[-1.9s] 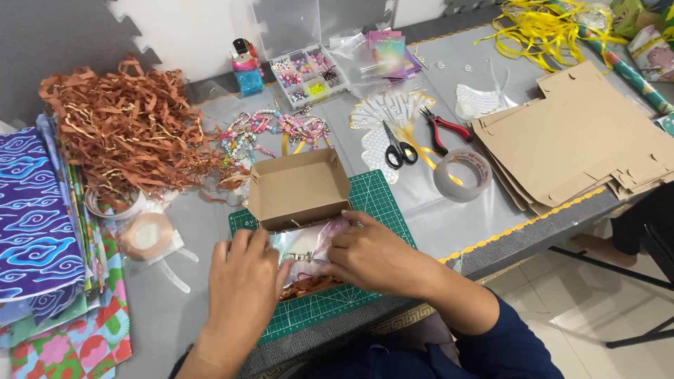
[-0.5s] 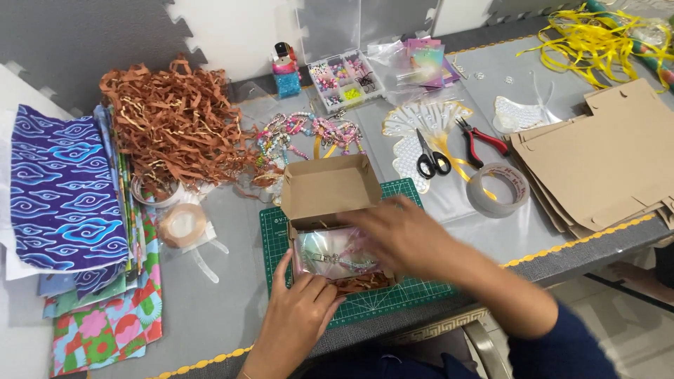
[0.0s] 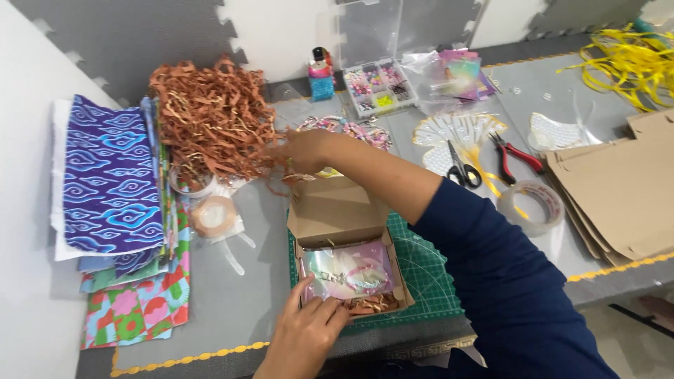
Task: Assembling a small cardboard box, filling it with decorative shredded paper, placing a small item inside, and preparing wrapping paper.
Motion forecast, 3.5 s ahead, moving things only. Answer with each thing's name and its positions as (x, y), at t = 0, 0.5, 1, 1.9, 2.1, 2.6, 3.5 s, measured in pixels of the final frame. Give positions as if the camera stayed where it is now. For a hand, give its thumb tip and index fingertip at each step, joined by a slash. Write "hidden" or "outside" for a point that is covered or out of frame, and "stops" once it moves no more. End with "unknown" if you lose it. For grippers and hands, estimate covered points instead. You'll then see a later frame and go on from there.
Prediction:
small brown cardboard box: (345, 248) (345, 248) (345, 248) (344, 239) (344, 237) stops
bracelet in pastel packet: (347, 271) (347, 271) (347, 271) (343, 252) stops
small tuft of brown shredded paper: (280, 166) (243, 138) hidden hidden hidden hidden hidden
left hand: (334, 311)/(341, 317) (332, 319)/(336, 319) (327, 307)/(336, 310) (343, 311)/(342, 286) (341, 312)/(338, 287) (341, 310)/(341, 286) (339, 310)/(339, 293)
right hand: (301, 160)/(258, 152) (267, 137)/(253, 142) (302, 134)/(277, 141) (339, 212)/(332, 205) (332, 208)/(333, 205) (336, 206)/(332, 197) (456, 163)/(435, 151)

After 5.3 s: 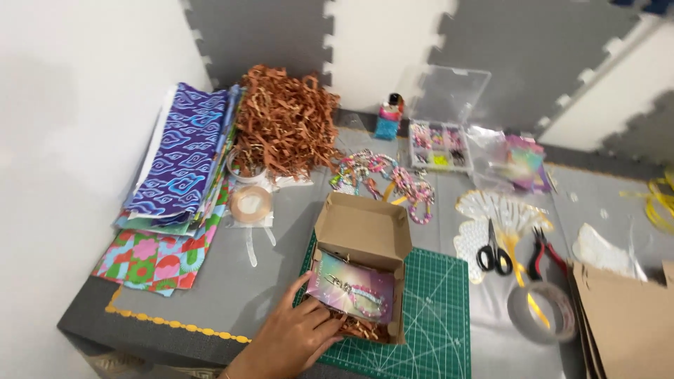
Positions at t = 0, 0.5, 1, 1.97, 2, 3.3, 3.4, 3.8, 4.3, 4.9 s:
small brown cardboard box: (358, 268) (358, 268) (358, 268) (358, 268) (346, 258) (350, 278) stops
left hand: (341, 337)/(337, 326) (339, 329)/(343, 318) (319, 305)/(313, 282) (305, 247)/(299, 233) (307, 238)/(301, 229) (295, 314)/(304, 285) (294, 315)/(304, 287) (290, 309)/(301, 286) (295, 314)/(299, 290) (306, 313)/(308, 296)

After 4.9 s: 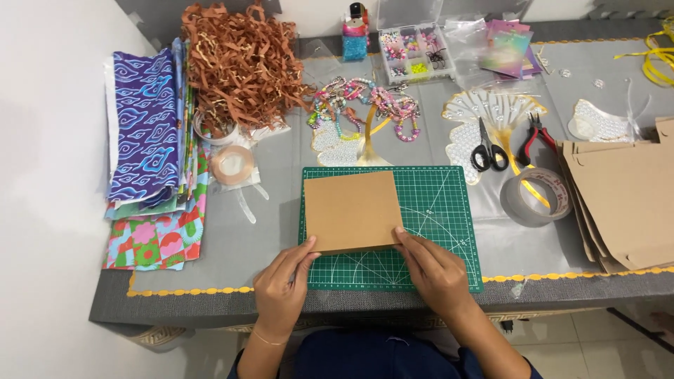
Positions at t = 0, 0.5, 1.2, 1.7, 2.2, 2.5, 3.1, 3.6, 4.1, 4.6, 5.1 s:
small brown cardboard box: (353, 212) (351, 212) (358, 199) stops
purple patterned wrapping paper: (144, 127) (144, 127) (144, 127) (145, 125) (179, 159) (272, 176) (263, 185) (266, 182) (264, 181) (266, 180) (256, 180)
left hand: (316, 255)/(314, 240) (324, 251)/(312, 219) (242, 233)/(226, 214) (134, 195)/(111, 197) (157, 221)/(153, 230) (309, 246)/(302, 238) (284, 260)/(282, 242) (283, 256)/(276, 238) (279, 255)/(282, 239) (278, 255)/(283, 238) (262, 266)/(269, 256)
right hand: (397, 245)/(399, 233) (387, 248)/(390, 220) (388, 256)/(395, 218) (386, 254)/(392, 217) (388, 251)/(396, 218) (385, 250)/(397, 214) (382, 258)/(388, 213) (373, 253)/(371, 216) (372, 249)/(371, 216) (376, 260)/(378, 222) (387, 258)/(394, 222)

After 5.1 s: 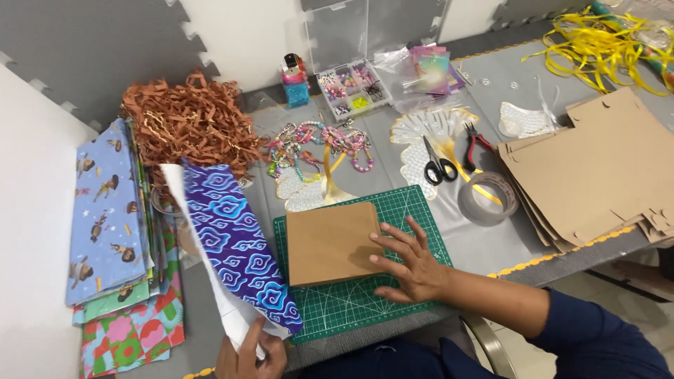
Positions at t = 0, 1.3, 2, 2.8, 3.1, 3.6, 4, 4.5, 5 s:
purple patterned wrapping paper: (232, 247) (191, 312) (260, 302) (274, 305) (277, 302) (275, 309) (278, 307) (278, 298) (266, 297)
left hand: (255, 332)/(260, 320) outside/(282, 360) (369, 339)/(379, 323) (311, 319)/(297, 276) (285, 273)/(259, 229) (277, 264)/(277, 252) (274, 261)/(266, 262) (284, 259)/(277, 265) (282, 262)/(288, 264)
right hand: (374, 292)/(372, 258) (356, 306)/(344, 268) (359, 268)/(347, 235) (346, 215)/(337, 202) (309, 247)/(303, 229) (289, 266)/(276, 264) (291, 271)/(258, 268) (296, 264)/(279, 256) (293, 266)/(287, 265)

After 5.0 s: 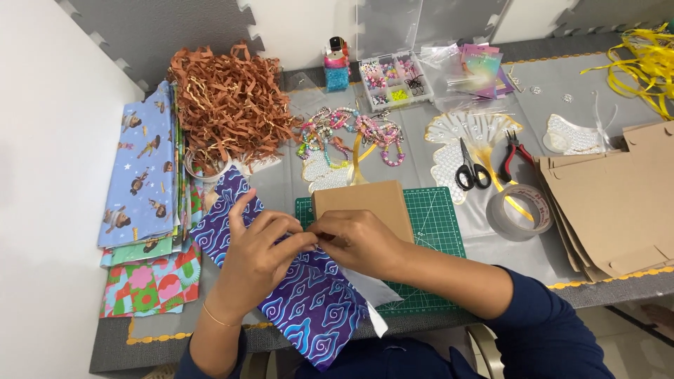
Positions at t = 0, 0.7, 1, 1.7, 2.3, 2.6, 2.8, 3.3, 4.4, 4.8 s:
purple patterned wrapping paper: (286, 265) (282, 267) (290, 268) (270, 257) (277, 263) (281, 266) (284, 272) (242, 248) (349, 211) (326, 209)
left hand: (305, 236)/(310, 238) (304, 243)/(311, 250) (301, 251)/(307, 255) (327, 254)/(305, 259) (305, 256)/(302, 253) (299, 261)/(296, 257) (287, 265)/(285, 277) (105, 290)/(111, 317) (393, 239)/(415, 226) (382, 237)/(392, 209)
right hand: (314, 242)/(309, 240) (310, 247)/(314, 245) (314, 241)/(311, 242) (314, 245)/(311, 246) (314, 245)/(311, 245) (313, 245)/(312, 247) (315, 238)/(317, 242) (379, 172)/(385, 178) (417, 210)/(419, 213) (467, 176)/(476, 174)

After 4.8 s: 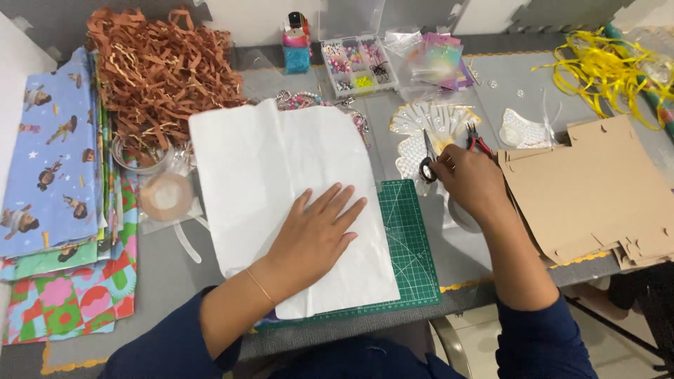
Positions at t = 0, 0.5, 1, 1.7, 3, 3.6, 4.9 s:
purple patterned wrapping paper: (293, 208) (273, 219) (292, 208) (292, 208) (292, 208) (292, 208) (304, 228)
black-handled scissors: (432, 161) (414, 155) (401, 190) (397, 196) (389, 187) (388, 185) (422, 185)
left hand: (353, 235)/(362, 204) (355, 225)/(339, 185) (354, 222)/(345, 177) (357, 222)/(351, 183) (364, 222)/(356, 182) (365, 222)/(358, 183) (239, 326)/(273, 270)
right hand: (434, 168)/(442, 167) (420, 173)/(419, 157) (401, 198)/(404, 191) (396, 201)/(398, 192) (385, 192)/(388, 186) (382, 188)/(386, 183) (409, 256)/(374, 259)

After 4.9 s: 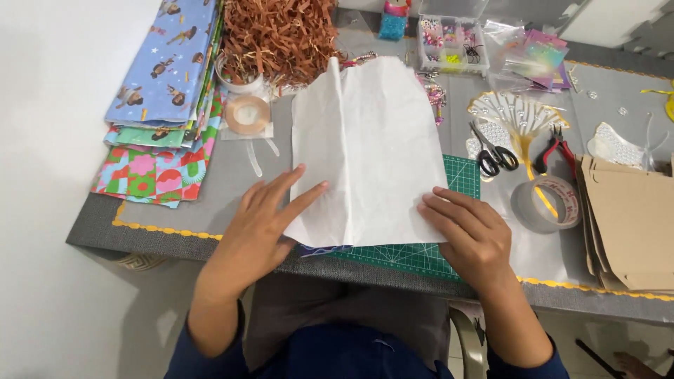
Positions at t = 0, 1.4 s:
purple patterned wrapping paper: (363, 158) (319, 182)
left hand: (276, 235)/(324, 187) (182, 271)/(207, 226)
right hand: (459, 216)/(423, 208) (477, 260)/(443, 244)

